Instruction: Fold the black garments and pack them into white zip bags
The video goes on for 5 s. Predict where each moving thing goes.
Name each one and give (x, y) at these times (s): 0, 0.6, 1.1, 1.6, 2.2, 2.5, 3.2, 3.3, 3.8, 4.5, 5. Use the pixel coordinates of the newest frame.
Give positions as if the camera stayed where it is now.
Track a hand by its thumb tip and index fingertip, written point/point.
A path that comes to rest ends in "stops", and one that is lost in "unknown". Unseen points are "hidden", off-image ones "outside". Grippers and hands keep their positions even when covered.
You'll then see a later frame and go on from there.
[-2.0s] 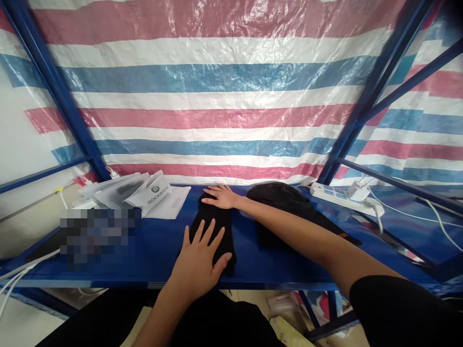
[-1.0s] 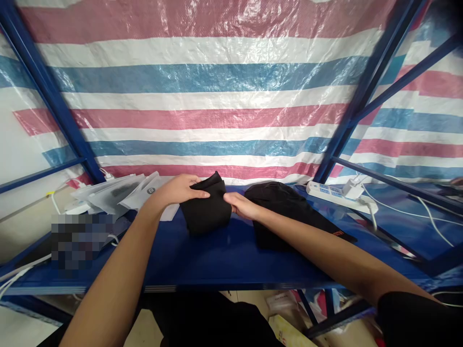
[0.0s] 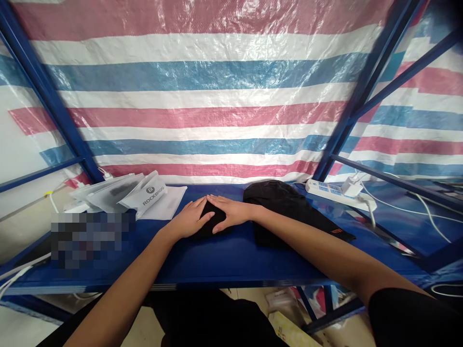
black garment: (211, 218) (213, 212) (209, 203) (210, 205) (210, 203) (214, 210) (218, 211) (218, 209) (219, 208) (218, 206) (211, 206)
left hand: (213, 213)/(214, 198) (213, 217)/(212, 196) (211, 222)/(212, 219) (204, 211)/(200, 214) (203, 217)/(205, 212) (204, 210)/(206, 210) (213, 220)/(212, 210) (215, 219)/(212, 211) (216, 211)/(220, 199) (213, 213)/(220, 196) (209, 212)/(215, 203)
right hand: (215, 235)/(203, 200) (222, 237)/(208, 213) (221, 219)/(217, 216) (221, 209)/(218, 209) (224, 214)/(218, 208) (223, 206)/(221, 208) (222, 220)/(217, 207) (222, 218)/(218, 205) (221, 201)/(222, 204) (223, 213)/(214, 197) (222, 219)/(211, 208)

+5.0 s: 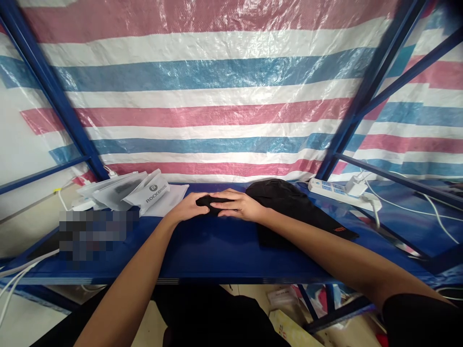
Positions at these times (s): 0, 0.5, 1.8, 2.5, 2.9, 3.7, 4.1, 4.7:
black garment: (211, 204) (208, 202) (216, 189) (216, 194) (220, 201) (218, 188) (224, 180) (223, 185)
white zip bag: (149, 191) (149, 191) (193, 183) (204, 192) (207, 195) (215, 189) (216, 175) (220, 184)
left hand: (209, 210)/(216, 202) (206, 202)/(212, 195) (199, 200)/(207, 183) (207, 204)/(221, 184) (209, 195)/(212, 177) (216, 197)/(213, 194) (216, 194)/(216, 205) (232, 207)/(229, 218)
right hand: (222, 217)/(211, 206) (223, 212)/(212, 207) (222, 199)/(211, 195) (220, 201)/(211, 198) (218, 205)/(212, 197) (222, 202)/(221, 192) (228, 185)/(231, 186) (226, 179)/(222, 189)

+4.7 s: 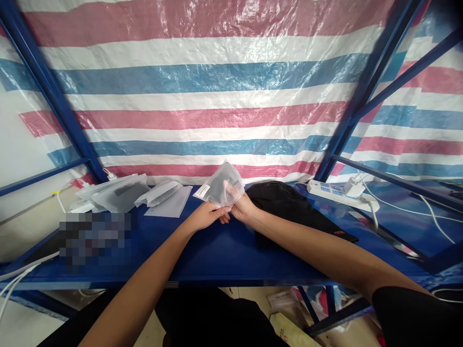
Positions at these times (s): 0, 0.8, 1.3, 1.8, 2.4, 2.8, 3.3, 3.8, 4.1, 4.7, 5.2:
black garment: (224, 187) (214, 192) (211, 192) (216, 192) (166, 195) stops
black garment with orange logo: (290, 211) (290, 211) (290, 211) (290, 211) (290, 211) (293, 210) (255, 225) (230, 218) (219, 215) stops
white zip bag: (220, 186) (210, 191) (209, 190) (215, 190) (165, 193) (168, 192) (164, 193) stops
left hand: (232, 209)/(229, 219) (216, 200)/(209, 208) (192, 187)/(184, 194) (206, 196)/(202, 189) (153, 191)/(147, 187) (169, 188)/(171, 180) (211, 204)/(213, 199) (220, 210)/(225, 204) (275, 245)/(276, 237) (198, 221)/(201, 218) (225, 227)/(228, 214)
right hand: (226, 181)/(222, 191) (219, 204)/(214, 202) (232, 187)/(231, 187) (237, 183)/(236, 184) (225, 200)/(222, 189) (235, 193)/(239, 191) (236, 196)/(231, 194) (243, 192)/(247, 188) (244, 193)/(245, 184) (209, 185)/(211, 180) (211, 198)/(206, 191)

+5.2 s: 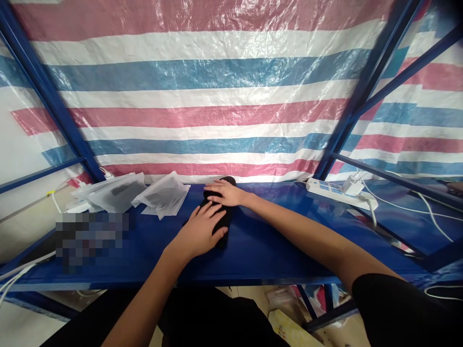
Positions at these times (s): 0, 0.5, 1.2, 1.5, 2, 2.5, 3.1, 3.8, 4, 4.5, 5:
black garment with orange logo: (219, 212) (220, 230) (219, 207) (230, 206) (227, 201) (225, 199) (224, 198) (225, 193) stops
left hand: (224, 227)/(227, 214) (226, 284)/(241, 252) (217, 195)/(219, 186) (229, 203)/(232, 198) (228, 205)/(231, 194) (223, 203)/(219, 189) (223, 203)/(225, 199) (221, 204)/(222, 203) (219, 199)/(217, 198) (215, 199)/(223, 200) (218, 201)/(221, 195)
right hand: (210, 198)/(204, 191) (219, 188)/(212, 182) (224, 200)/(225, 194) (228, 194)/(230, 189) (223, 211)/(215, 192) (233, 209)/(226, 187) (233, 209)/(229, 200) (235, 203)/(229, 199) (233, 198)/(231, 194) (232, 198)/(230, 200) (232, 198)/(231, 195)

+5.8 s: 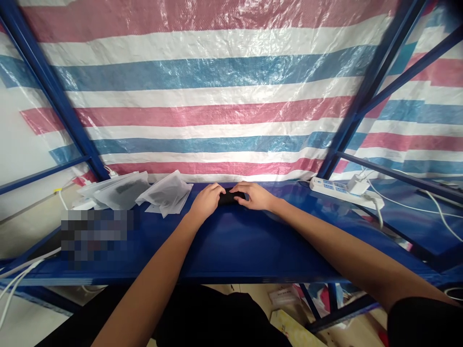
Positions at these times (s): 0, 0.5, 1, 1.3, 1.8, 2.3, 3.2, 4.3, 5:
black garment with orange logo: (229, 198) (231, 195) (234, 195) (233, 196) (231, 196) (222, 199) (217, 197) (224, 191) (224, 190)
white zip bag: (178, 206) (178, 206) (178, 206) (178, 206) (178, 206) (178, 206) hidden (173, 199) (188, 177)
left hand: (217, 195)/(225, 194) (227, 195)/(227, 196) (228, 197)/(231, 188) (233, 200)/(230, 188) (229, 205)/(230, 194) (221, 211)/(225, 186) (217, 193)/(220, 189) (186, 192)/(190, 190) (182, 172)/(181, 171)
right hand: (236, 201)/(228, 194) (235, 197)/(233, 194) (233, 189)/(235, 196) (233, 192)/(227, 183) (230, 199)/(223, 188) (225, 215)/(215, 200) (227, 206)/(219, 197) (230, 197)/(224, 191) (230, 194)/(226, 188)

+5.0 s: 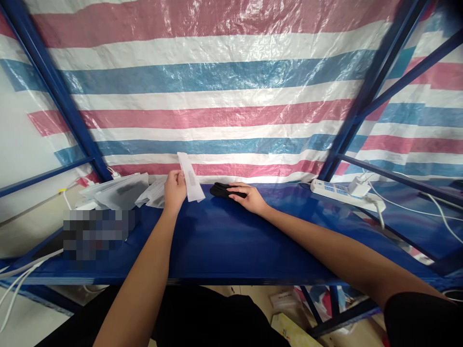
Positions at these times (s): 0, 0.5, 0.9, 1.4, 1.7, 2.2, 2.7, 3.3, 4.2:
black garment with orange logo: (225, 192) (227, 181) (224, 188) (228, 199) (229, 187) (234, 189) (225, 185) (232, 182) (240, 184)
white zip bag: (190, 178) (200, 180) (211, 170) (218, 179) (225, 172) (218, 182) (222, 185) (230, 177) (236, 183)
left hand: (184, 173)/(183, 172) (208, 185)/(197, 181) (209, 193)/(218, 177) (224, 208)/(233, 185) (223, 201)/(229, 180) (225, 189)/(217, 167) (228, 191)/(222, 184) (225, 189)/(223, 186) (246, 206)/(242, 210)
right hand: (231, 196)/(227, 190) (235, 193)/(231, 185) (229, 200)/(219, 199) (227, 207)/(220, 205) (232, 197)/(225, 193) (231, 195)/(226, 187) (232, 194)/(231, 183) (235, 187)/(235, 184) (238, 177)/(233, 185)

